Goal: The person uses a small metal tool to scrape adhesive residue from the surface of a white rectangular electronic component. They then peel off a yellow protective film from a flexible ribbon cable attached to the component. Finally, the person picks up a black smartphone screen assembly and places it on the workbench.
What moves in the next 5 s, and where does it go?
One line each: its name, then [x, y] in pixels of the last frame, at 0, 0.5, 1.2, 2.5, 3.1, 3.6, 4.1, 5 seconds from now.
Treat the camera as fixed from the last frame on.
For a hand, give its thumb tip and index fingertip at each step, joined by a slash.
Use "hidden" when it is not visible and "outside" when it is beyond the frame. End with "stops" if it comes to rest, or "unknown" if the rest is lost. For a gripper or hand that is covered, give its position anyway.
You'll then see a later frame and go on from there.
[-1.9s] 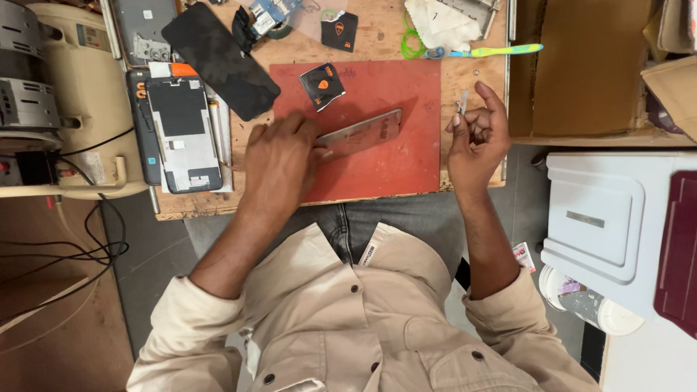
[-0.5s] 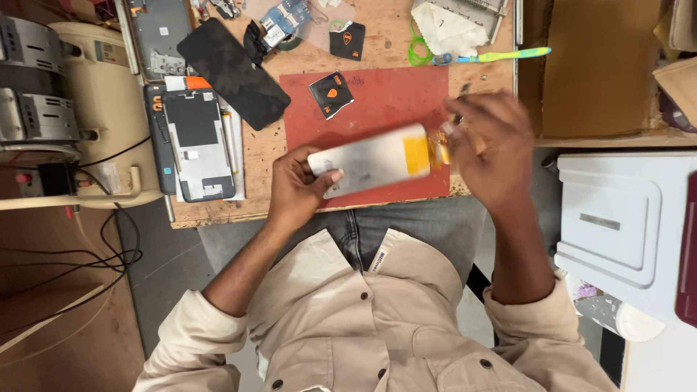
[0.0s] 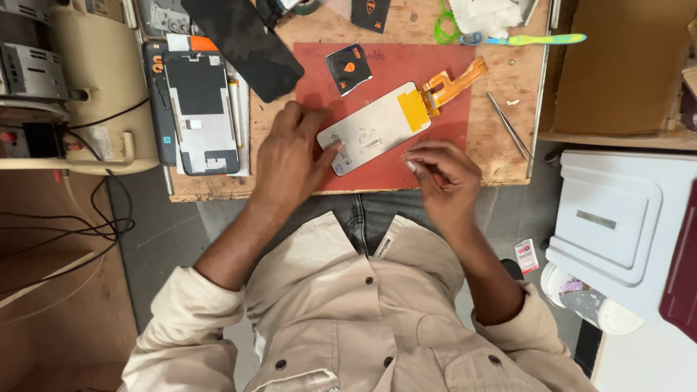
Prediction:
small metal scraper blade: [407, 160] [354, 177] [355, 178] [373, 165] [363, 169] [387, 152] [440, 125] [371, 164]
left hand: [339, 148]/[328, 119] [341, 160]/[337, 121] stops
right hand: [411, 161]/[410, 153] [357, 180]/[361, 176] [362, 182]/[365, 182] [376, 168]/[378, 168] [370, 183]/[368, 174] [412, 160]/[400, 152] [447, 126]/[453, 125] [372, 166]/[379, 176]

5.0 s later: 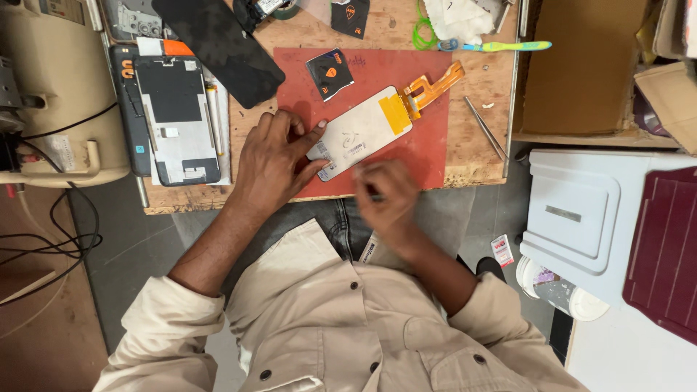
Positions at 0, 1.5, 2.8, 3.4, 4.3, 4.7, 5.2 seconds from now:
small metal scraper blade: [356, 169] [333, 188] [330, 186] [333, 187] [326, 185] [341, 179] [346, 178]
left hand: [325, 168]/[323, 126] [320, 178]/[323, 129] [319, 178]/[322, 127] [319, 178]/[322, 128] [320, 179]/[322, 129] [337, 206]/[331, 186] [320, 180]/[316, 173]
right hand: [357, 170]/[364, 180] [337, 192]/[340, 192] [336, 189]/[338, 188] [339, 190]/[345, 193] [332, 194]/[331, 191] [350, 187]/[349, 181] [360, 178]/[359, 174]

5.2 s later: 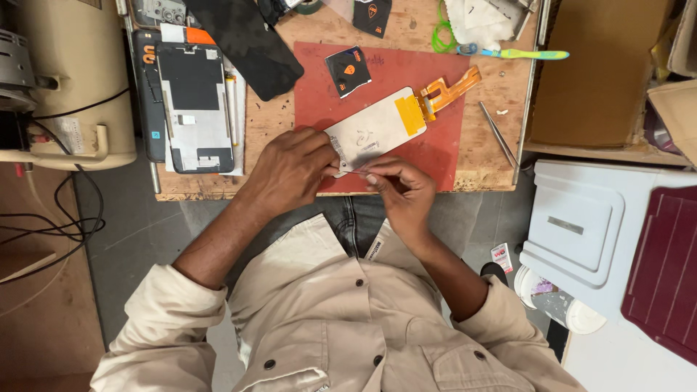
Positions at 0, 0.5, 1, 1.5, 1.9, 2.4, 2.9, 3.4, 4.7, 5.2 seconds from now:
small metal scraper blade: [358, 173] [356, 177] [343, 180] [345, 182] [347, 179] [345, 178] [351, 177] [346, 185] [367, 173] [357, 170]
left hand: [334, 174]/[330, 166] [320, 146]/[317, 103] [334, 171]/[346, 126] [328, 173]/[344, 138] [329, 172]/[344, 138] [329, 172]/[344, 138] [330, 172]/[343, 137] [332, 175]/[343, 136] [322, 163]/[306, 153] [326, 184]/[333, 131]
right hand: [372, 174]/[372, 170] [363, 178]/[366, 173] [347, 186]/[353, 185] [359, 192]/[354, 188] [357, 188]/[355, 180] [355, 186]/[350, 177] [358, 181]/[356, 175] [353, 190]/[351, 184] [376, 175]/[380, 175] [360, 174]/[365, 173]

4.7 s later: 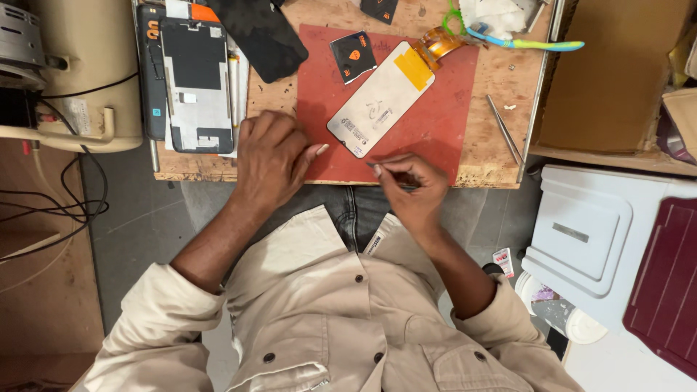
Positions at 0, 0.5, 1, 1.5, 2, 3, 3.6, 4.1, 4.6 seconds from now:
small metal scraper blade: [371, 164] [361, 161] [351, 153] [354, 158] [358, 158] [344, 182] [370, 157] [345, 147] [346, 130]
left hand: [326, 152]/[310, 142] [329, 173]/[338, 120] [330, 170]/[328, 98] [329, 169]/[327, 98] [331, 169]/[330, 99] [341, 184]/[330, 174] [330, 173]/[317, 167] [339, 167]/[321, 106] [340, 167]/[314, 96]
right hand: [380, 167]/[384, 167] [364, 165]/[369, 164] [354, 156]/[360, 160] [354, 163]/[360, 170] [357, 165]/[364, 174] [345, 183]/[352, 181] [386, 149]/[386, 147] [351, 148]/[351, 142] [350, 140]/[346, 132]

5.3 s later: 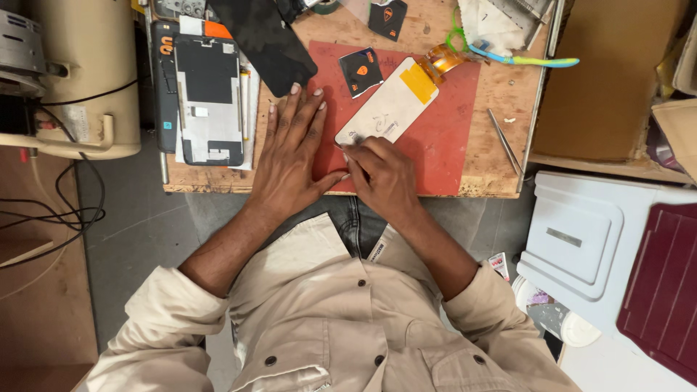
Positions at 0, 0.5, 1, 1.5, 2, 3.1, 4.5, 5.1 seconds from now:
small metal scraper blade: [344, 150] [355, 132] [352, 134] [352, 128] [364, 118] [396, 84] [416, 62] [413, 59]
left hand: [348, 178]/[322, 103] [347, 178]/[319, 103] [347, 178]/[323, 103] [346, 178]/[347, 147] stops
right hand: [354, 153]/[349, 144] [360, 143]/[353, 132] [362, 143]/[354, 129] [362, 133]/[356, 120] [369, 131]/[360, 117] [410, 90]/[405, 76] [415, 70]/[417, 53] [416, 68]/[417, 53]

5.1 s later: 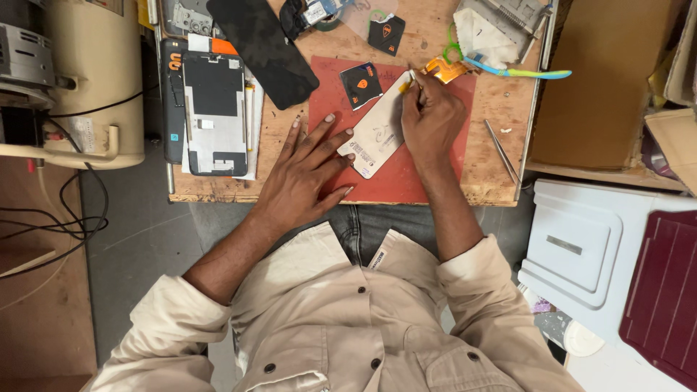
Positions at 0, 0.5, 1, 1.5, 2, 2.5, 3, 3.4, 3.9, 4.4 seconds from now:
small metal scraper blade: [411, 75] [407, 76] [428, 82] [415, 90] [426, 95] [420, 94] [424, 91] [424, 91] [425, 91] [424, 80]
right hand: [414, 84]/[415, 70] [413, 84]/[413, 69] [438, 94]/[436, 80] [422, 99]/[419, 84] [428, 98]/[429, 89] [428, 100]/[428, 91] [429, 96]/[430, 87] [428, 96]/[430, 88] [429, 98]/[430, 89] [430, 95]/[429, 76]

